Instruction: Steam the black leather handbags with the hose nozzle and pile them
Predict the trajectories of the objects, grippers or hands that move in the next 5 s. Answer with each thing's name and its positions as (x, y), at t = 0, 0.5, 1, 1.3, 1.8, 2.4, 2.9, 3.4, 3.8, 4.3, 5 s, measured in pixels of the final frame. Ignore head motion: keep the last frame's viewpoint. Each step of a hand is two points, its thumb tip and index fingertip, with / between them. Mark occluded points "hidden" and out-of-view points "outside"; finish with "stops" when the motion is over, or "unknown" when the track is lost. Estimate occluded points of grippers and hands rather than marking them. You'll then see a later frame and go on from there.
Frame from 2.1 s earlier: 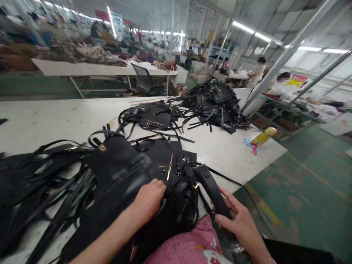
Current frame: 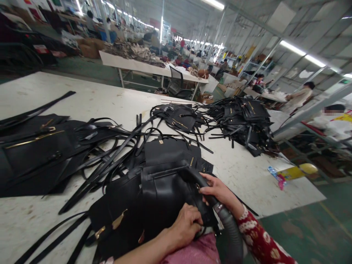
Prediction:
black hose nozzle: (200, 182) (174, 189) (162, 163) (186, 172) (168, 177) (173, 173) (170, 180) (211, 191) (204, 206) (193, 211) (231, 197)
black leather handbag panel with straps: (159, 192) (161, 193) (161, 196) (171, 200) (171, 201) (166, 198) (170, 203) (167, 196) (170, 188) (177, 176) (207, 55)
left hand: (198, 227)/(200, 229) (208, 225)/(215, 212) (196, 232)/(204, 231) (147, 179)/(145, 172) (154, 171)/(153, 167) (150, 168)/(149, 167) (157, 176)/(155, 169) (150, 209)/(149, 197) (151, 203)/(150, 197) (161, 185)/(159, 184) (201, 73)/(196, 66)
right hand: (200, 189)/(196, 173) (176, 202)/(170, 178) (163, 173)/(162, 152) (186, 186)/(186, 161) (168, 188)/(166, 165) (173, 188)/(175, 166) (171, 197)/(172, 171) (210, 205)/(212, 182) (213, 238)/(207, 200) (215, 254)/(198, 205) (241, 223)/(231, 198)

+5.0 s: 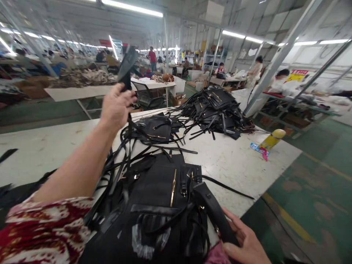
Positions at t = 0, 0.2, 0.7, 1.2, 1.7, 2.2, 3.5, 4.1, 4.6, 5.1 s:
black hose nozzle: (213, 211) (218, 214) (199, 177) (201, 166) (209, 186) (185, 198) (185, 167) (185, 186) (185, 196) (169, 225)
black leather handbag panel with straps: (127, 75) (158, 131) stops
black leather handbag panel with straps: (151, 205) (151, 205) (158, 204) (140, 208) (156, 233) (154, 238) (146, 226) (155, 230) (135, 233) (126, 261)
left hand: (133, 93)/(128, 86) (156, 158)/(152, 150) (142, 198)/(131, 190) (130, 194)/(135, 182) (140, 224)/(144, 204) (144, 222)/(149, 205) (144, 212)/(150, 203) (171, 187)/(173, 183) (137, 190)/(141, 190) (113, 254)/(118, 249)
right hand: (226, 245)/(216, 209) (226, 245)/(219, 210) (202, 182)/(196, 172) (200, 173)/(200, 159) (212, 199)/(209, 179) (192, 212)/(182, 189) (183, 173)/(181, 161) (186, 198)/(185, 177) (187, 215)/(184, 187) (180, 257)/(173, 216)

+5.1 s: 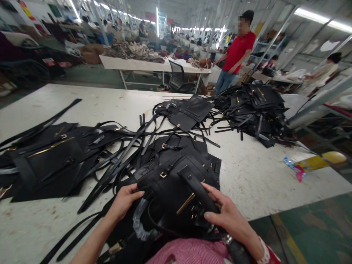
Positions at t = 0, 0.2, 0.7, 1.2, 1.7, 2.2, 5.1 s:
black hose nozzle: (198, 190) (183, 199) (203, 176) (202, 200) (192, 192) (196, 197) (243, 197)
black leather handbag panel with straps: (171, 197) (175, 190) (173, 182) (170, 176) (172, 175) (172, 174) (168, 140)
left hand: (147, 193)/(149, 191) (157, 187)/(157, 187) unknown
right hand: (207, 216)/(201, 185) (193, 227)/(184, 192) (207, 195)/(205, 169) (210, 224)/(203, 194) (199, 209)/(189, 185) (201, 212)/(193, 186) (245, 218)/(248, 195)

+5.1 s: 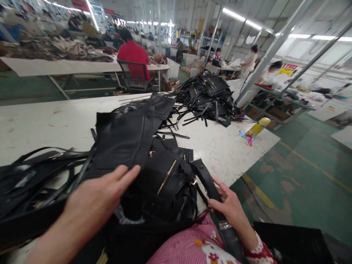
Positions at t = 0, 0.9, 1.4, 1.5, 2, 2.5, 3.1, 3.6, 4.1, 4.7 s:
black hose nozzle: (207, 182) (183, 182) (197, 167) (203, 168) (204, 171) (196, 166) (204, 166) (197, 170) (174, 159) (167, 146)
black leather handbag panel with straps: (118, 154) (135, 195) (144, 193) (143, 192) (149, 190) (159, 185) (159, 187) (159, 189) (156, 194) (147, 196)
left hand: (112, 189)/(136, 170) (150, 225)/(167, 210) (166, 217)/(176, 207) (166, 221)/(176, 209) (154, 185)/(156, 169) (160, 147)/(160, 148) (158, 150)/(159, 151) (158, 153)/(159, 153) (156, 157)/(158, 152) (148, 160)/(148, 149)
right hand: (210, 201)/(211, 178) (188, 201)/(184, 177) (195, 175)/(198, 160) (200, 173)/(203, 159) (207, 186)/(206, 166) (197, 170)/(195, 161) (206, 173)/(204, 161) (201, 175)/(197, 166) (177, 167)/(175, 153) (165, 154)/(169, 141)

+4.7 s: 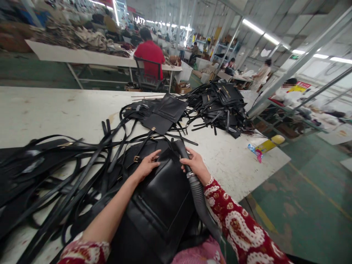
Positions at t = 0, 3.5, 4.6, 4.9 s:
black hose nozzle: (183, 153) (197, 209) (190, 217) (215, 218)
black leather handbag panel with straps: (155, 204) hidden hidden (109, 169)
right hand: (181, 162)/(184, 148) (205, 230)/(194, 198) (203, 254)/(191, 210) (228, 253)/(215, 209)

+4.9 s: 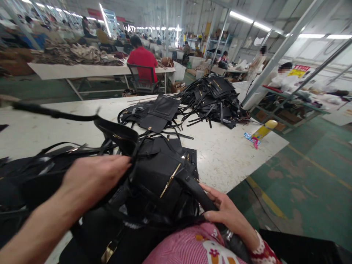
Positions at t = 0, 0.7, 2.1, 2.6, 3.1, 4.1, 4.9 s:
black hose nozzle: (197, 192) (187, 207) (213, 171) (205, 171) (176, 171) (180, 156) (178, 154)
black leather handbag panel with straps: (102, 158) (141, 191) hidden (151, 112) stops
black leather handbag panel with straps: (157, 180) (157, 180) (157, 180) (155, 175) (148, 191) (152, 188) (160, 186)
left hand: (124, 169)/(120, 169) (162, 213)/(167, 208) unknown
right hand: (206, 216)/(199, 186) (198, 230)/(187, 199) (214, 180)/(216, 165) (206, 181)/(208, 165) (181, 186)/(178, 165) (179, 163)/(181, 149) (177, 161)/(178, 148)

